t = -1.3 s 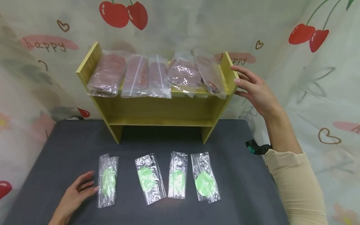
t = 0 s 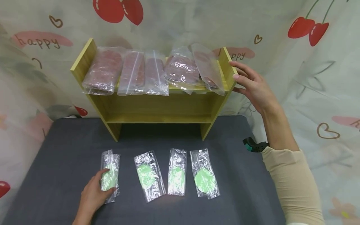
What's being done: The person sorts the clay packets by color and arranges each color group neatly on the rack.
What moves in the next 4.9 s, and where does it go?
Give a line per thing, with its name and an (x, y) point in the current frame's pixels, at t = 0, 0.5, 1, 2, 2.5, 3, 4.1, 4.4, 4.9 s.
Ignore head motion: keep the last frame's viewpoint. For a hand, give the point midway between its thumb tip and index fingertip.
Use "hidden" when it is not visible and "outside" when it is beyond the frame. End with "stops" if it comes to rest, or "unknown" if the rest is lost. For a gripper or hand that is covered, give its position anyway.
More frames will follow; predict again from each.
clear packet of green clay: (110, 177) (109, 175) (114, 166) (121, 142) (120, 128) (119, 122) (122, 114) stops
left hand: (115, 176) (114, 174) (116, 168) (123, 149) (123, 133) (122, 128) (124, 126) (125, 128) (121, 126)

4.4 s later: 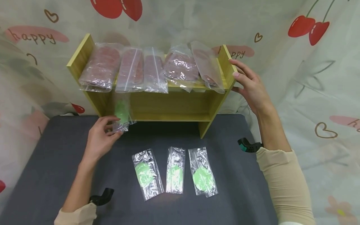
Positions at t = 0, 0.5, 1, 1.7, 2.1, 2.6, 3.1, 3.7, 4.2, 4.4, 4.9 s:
clear packet of green clay: (147, 174) (147, 174) (147, 174) (147, 174) (147, 174) (148, 174) (150, 174) (151, 173) (152, 168) (152, 164) (149, 152)
left hand: (123, 126) (119, 124) (121, 143) (135, 163) (138, 170) (148, 172) (149, 171) (150, 171) (151, 167) (151, 164) (147, 154)

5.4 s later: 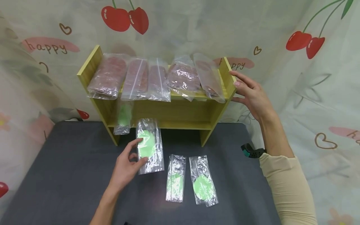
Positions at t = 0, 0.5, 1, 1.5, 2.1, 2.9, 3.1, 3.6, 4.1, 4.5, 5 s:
clear packet of green clay: (149, 146) (149, 134) (150, 124) (149, 118) stops
left hand: (148, 148) (148, 136) (148, 126) (149, 120) (148, 119) (147, 127) (147, 134) (155, 152) (163, 168) (169, 178) (176, 182)

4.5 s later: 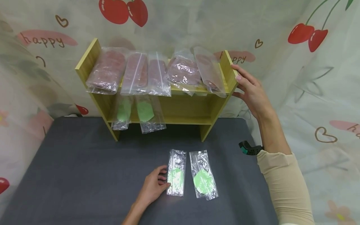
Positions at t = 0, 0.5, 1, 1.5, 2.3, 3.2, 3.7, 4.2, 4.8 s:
clear packet of green clay: (177, 174) (178, 174) (180, 174) (178, 173) (180, 168) (179, 146) (174, 130) (173, 125) (176, 122)
left hand: (169, 172) (177, 176) (177, 176) (175, 177) (176, 174) (175, 155) (172, 139) (172, 132) (174, 131)

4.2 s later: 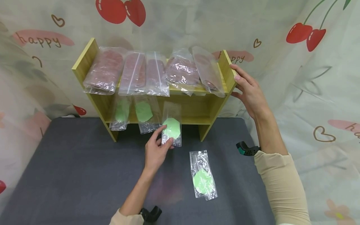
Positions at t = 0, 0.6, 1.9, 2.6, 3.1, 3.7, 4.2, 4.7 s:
clear packet of green clay: (172, 126) (174, 122) (170, 113) stops
left hand: (171, 132) (172, 132) (173, 134) (183, 158) (194, 171) (204, 172) (202, 176) (200, 176)

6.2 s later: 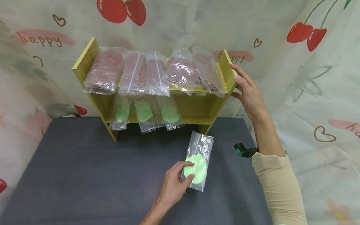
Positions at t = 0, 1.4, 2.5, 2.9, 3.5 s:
clear packet of green clay: (197, 163) (190, 125) (189, 120) (191, 115) (191, 112)
left hand: (194, 168) (190, 133) (190, 129) stops

